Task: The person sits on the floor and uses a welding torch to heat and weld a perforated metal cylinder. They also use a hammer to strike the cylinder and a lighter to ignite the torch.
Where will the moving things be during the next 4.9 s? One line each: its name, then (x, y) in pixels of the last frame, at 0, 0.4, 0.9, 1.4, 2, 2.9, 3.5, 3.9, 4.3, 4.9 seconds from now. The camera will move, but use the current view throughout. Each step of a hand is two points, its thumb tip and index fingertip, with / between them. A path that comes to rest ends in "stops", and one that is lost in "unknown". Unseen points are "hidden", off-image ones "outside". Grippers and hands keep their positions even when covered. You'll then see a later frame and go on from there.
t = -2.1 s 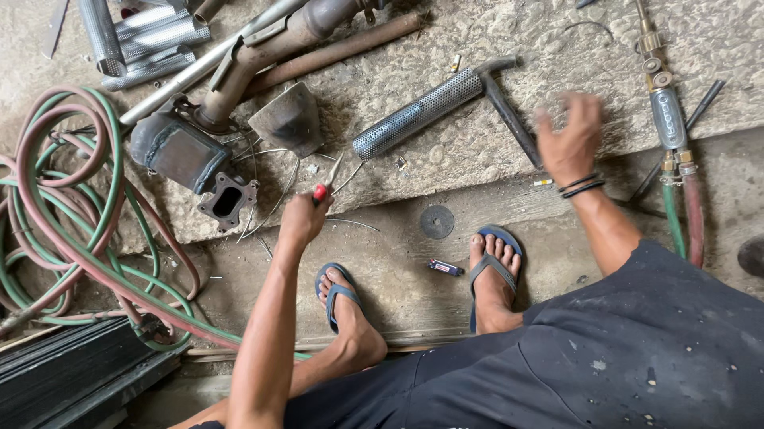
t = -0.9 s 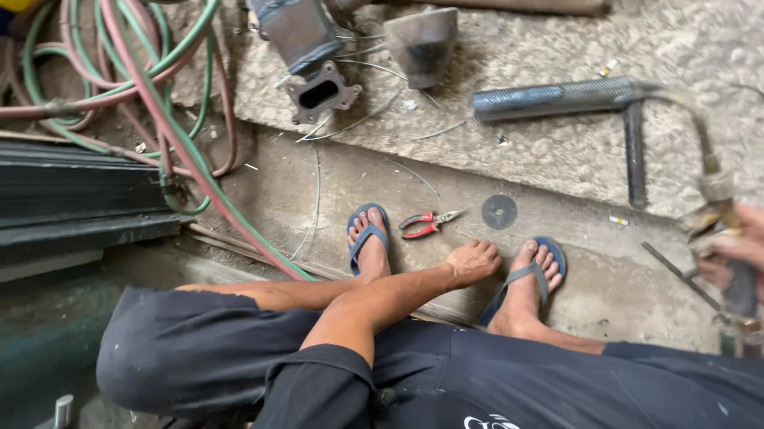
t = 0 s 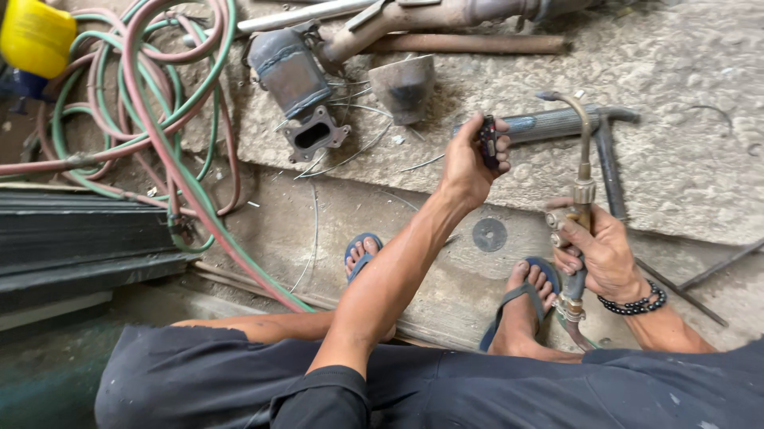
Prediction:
gas welding torch: (579, 220) (568, 226) (568, 224) (587, 210) (687, 179) (687, 185) (682, 187) (674, 190) stops
small blue lighter: (488, 142) (504, 136) (507, 141) (466, 283) stops
thin filler wire: (352, 156) (352, 156) (352, 156) (352, 156) (359, 149) (480, 135) (587, 87) stops
left hand: (479, 114)/(503, 127) (491, 106)/(521, 127) (495, 117)/(520, 132) (487, 240)/(472, 246) (343, 178)/(339, 167) (454, 144)/(462, 139) (555, 88)/(554, 89) stops
right hand: (562, 224)/(548, 208) (548, 228)/(542, 214) (548, 226)/(542, 214) (575, 224)/(567, 215) (676, 206)/(677, 179) (682, 183)/(648, 206) (670, 190)/(651, 215) (663, 189)/(647, 216) stops

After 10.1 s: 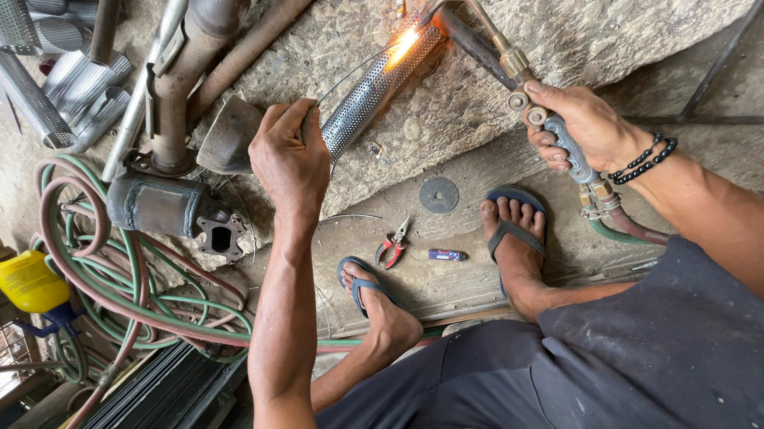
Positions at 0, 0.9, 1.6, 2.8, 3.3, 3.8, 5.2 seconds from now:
gas welding torch: (534, 101) (532, 101) (529, 105) (516, 112) (515, 113) (513, 115) (506, 121)
thin filler wire: (346, 75) (346, 76) (344, 81) (337, 89) (334, 92) (334, 95) (328, 104)
left hand: (314, 109)/(316, 102) (313, 110)/(315, 103) (312, 113)/(314, 106) (304, 122)/(309, 114) (302, 120)/(307, 112) (301, 121)/(306, 113) (299, 133)/(304, 124)
right hand: (531, 85)/(537, 126) (527, 86)/(536, 125) (523, 91)/(526, 127) (509, 97)/(519, 137) (510, 98)/(518, 136) (508, 100)/(516, 137) (498, 103)/(511, 141)

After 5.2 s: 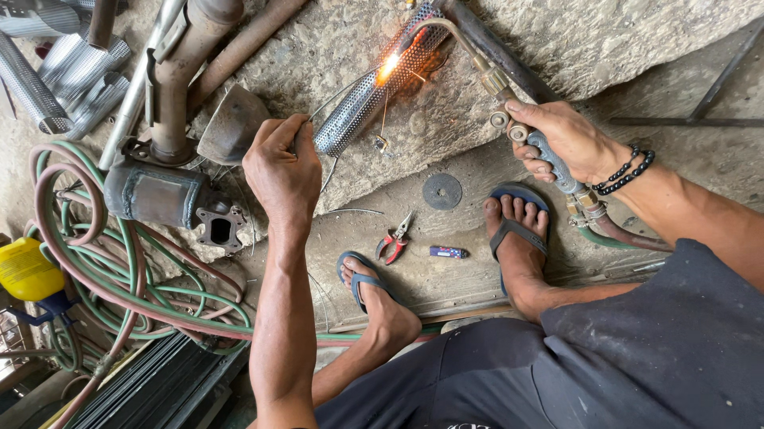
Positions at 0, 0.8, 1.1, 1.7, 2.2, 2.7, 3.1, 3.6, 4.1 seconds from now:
gas welding torch: (516, 118) (512, 118) (511, 119) (508, 122) (506, 123) (506, 123) (572, 89) outside outside
thin filler wire: (335, 95) (335, 96) (334, 98) (333, 102) (331, 103) (322, 107) (289, 167) (321, 188) (358, 179)
left hand: (305, 124)/(310, 116) (304, 125)/(309, 115) (303, 126)/(308, 117) (302, 127)/(309, 121) (300, 130)/(306, 123) (291, 138)/(296, 131) (259, 205)/(260, 197) (310, 227)/(313, 220) (330, 226)/(337, 214)
right hand: (508, 99)/(519, 139) (506, 102)/(515, 140) (505, 101)/(514, 142) (503, 103)/(513, 143) (499, 103)/(508, 144) (500, 104)/(508, 146) (571, 71)/(560, 93) outside (522, 101)/(564, 59)

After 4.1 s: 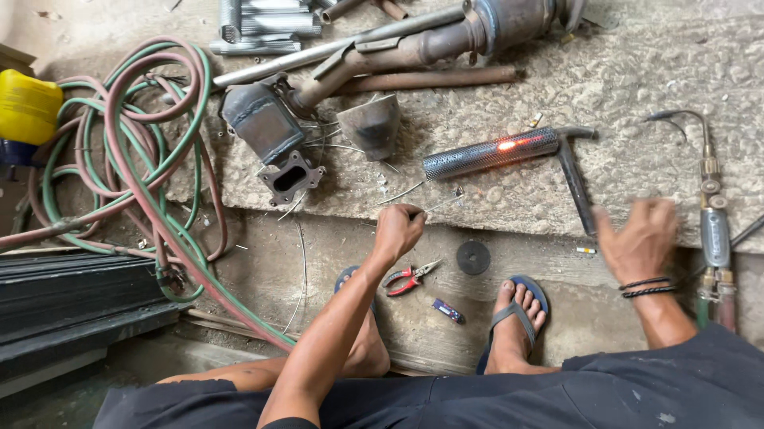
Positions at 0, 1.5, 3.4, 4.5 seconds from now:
metal hammer: (573, 176) (578, 194) (567, 198) (567, 190)
left hand: (422, 214)/(426, 212) (439, 227)/(442, 220) (450, 412)/(544, 422) unknown
right hand: (596, 207)/(628, 199) (572, 224)/(589, 226) (557, 230)/(576, 230) (557, 224)/(578, 221)

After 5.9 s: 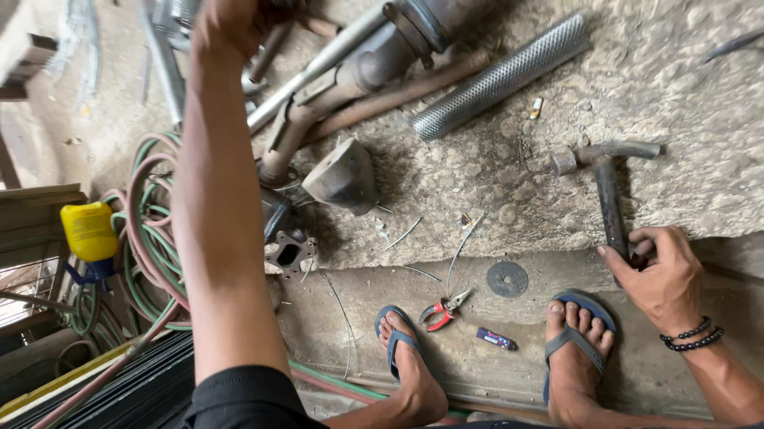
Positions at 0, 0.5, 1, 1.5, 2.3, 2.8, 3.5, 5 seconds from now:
metal hammer: (610, 200) (598, 251) (598, 251) (598, 251) (598, 251) (616, 206) (626, 202) (618, 182)
perforated metal cylinder: hidden (414, 139) (438, 322) (388, 356) (441, 218) (484, 172) (516, 169) (539, 162)
left hand: outside (338, 249)/(366, 222) (371, 381)/(387, 296) (306, 372)/(303, 263) (439, 305)/(411, 238) (458, 224)/(446, 184) (475, 206)/(466, 169) (502, 191)/(495, 150)
right hand: (606, 250)/(635, 240) (667, 253)/(707, 229) (712, 417)/(713, 93) outside/(465, 350) (636, 272)/(652, 229) (602, 230)/(634, 208) (605, 238)/(629, 240) (605, 215)/(629, 225)

